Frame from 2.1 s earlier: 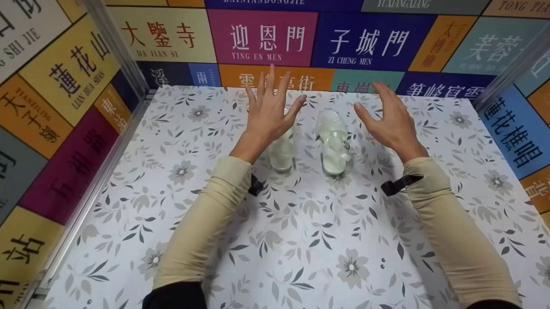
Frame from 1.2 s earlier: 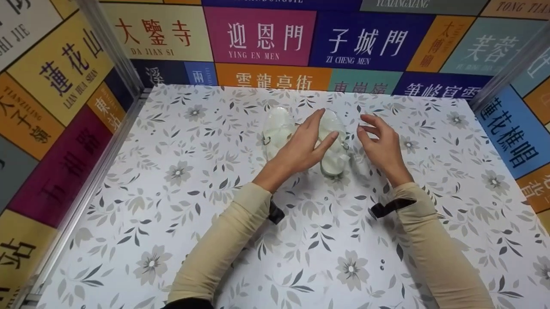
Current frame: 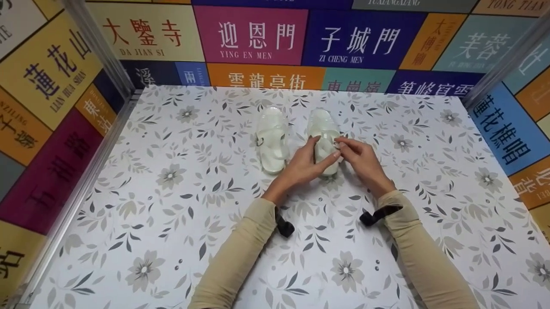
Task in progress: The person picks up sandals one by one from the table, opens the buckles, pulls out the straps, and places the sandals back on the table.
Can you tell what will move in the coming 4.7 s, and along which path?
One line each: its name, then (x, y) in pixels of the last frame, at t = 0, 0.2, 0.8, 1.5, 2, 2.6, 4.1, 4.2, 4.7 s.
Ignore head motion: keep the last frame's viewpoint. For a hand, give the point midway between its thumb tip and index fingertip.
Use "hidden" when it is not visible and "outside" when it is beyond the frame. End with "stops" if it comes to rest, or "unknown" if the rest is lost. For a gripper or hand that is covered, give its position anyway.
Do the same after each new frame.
pale green sandal: (324, 142) (324, 143) (322, 146) (318, 161) stops
left hand: (334, 140) (334, 141) (334, 149) (328, 172) (326, 167) (342, 168) stops
right hand: (342, 137) (341, 138) (339, 145) (337, 163) (337, 167) (341, 170) stops

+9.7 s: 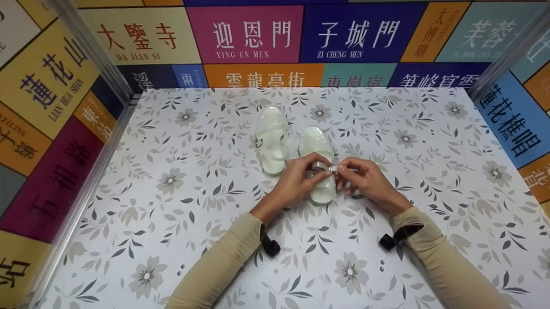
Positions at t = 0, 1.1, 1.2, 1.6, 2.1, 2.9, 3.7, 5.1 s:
left hand: (336, 166) (337, 166) (337, 166) (338, 166) (338, 166) (338, 166) (338, 164) (325, 145)

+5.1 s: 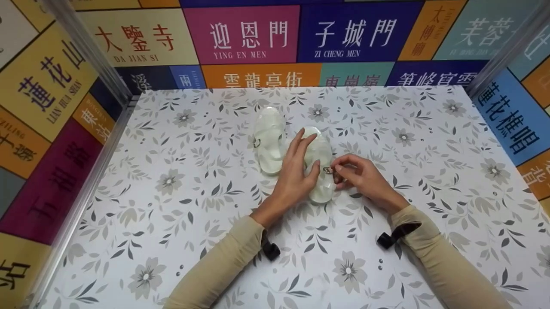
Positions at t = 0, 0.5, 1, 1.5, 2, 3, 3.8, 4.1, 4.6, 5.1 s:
pale green sandal: (319, 165) (318, 163) (319, 160) (322, 142) (326, 133) stops
pale green sandal: (269, 140) (269, 140) (269, 140) (269, 140) (269, 140) (269, 140) (271, 140) (271, 140) (277, 142) (291, 150)
left hand: (323, 145) (319, 153) (323, 153) (329, 136) (331, 125) (315, 105) (261, 124) (266, 131) (273, 134) (288, 143)
right hand: (338, 163) (338, 160) (335, 158) (341, 138) (343, 129) (336, 114) (287, 137) (284, 140) (289, 144) (303, 154)

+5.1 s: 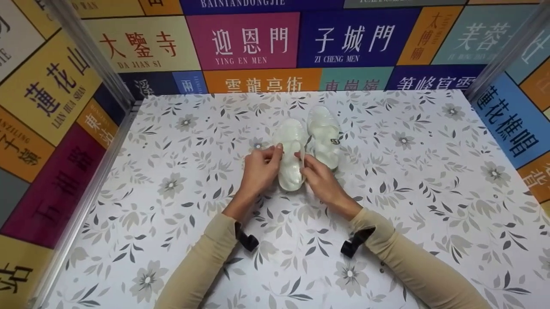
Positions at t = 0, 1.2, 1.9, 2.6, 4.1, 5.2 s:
left hand: (289, 147) (285, 160) (285, 161) (288, 162) (290, 166) (290, 167)
right hand: (304, 157) (286, 159) (290, 162) (290, 161) (292, 164) (296, 167)

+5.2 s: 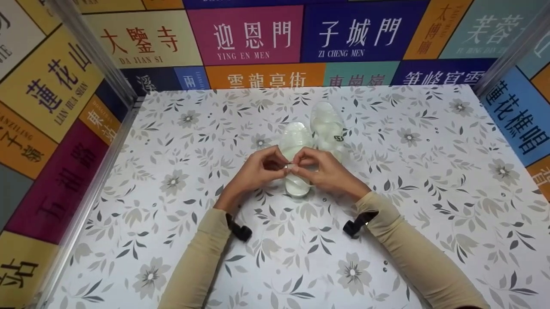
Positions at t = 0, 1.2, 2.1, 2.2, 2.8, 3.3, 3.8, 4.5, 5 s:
right hand: (298, 164) (299, 160) (303, 161) (304, 161) (303, 163) (300, 165) (303, 162) (312, 144) (322, 158)

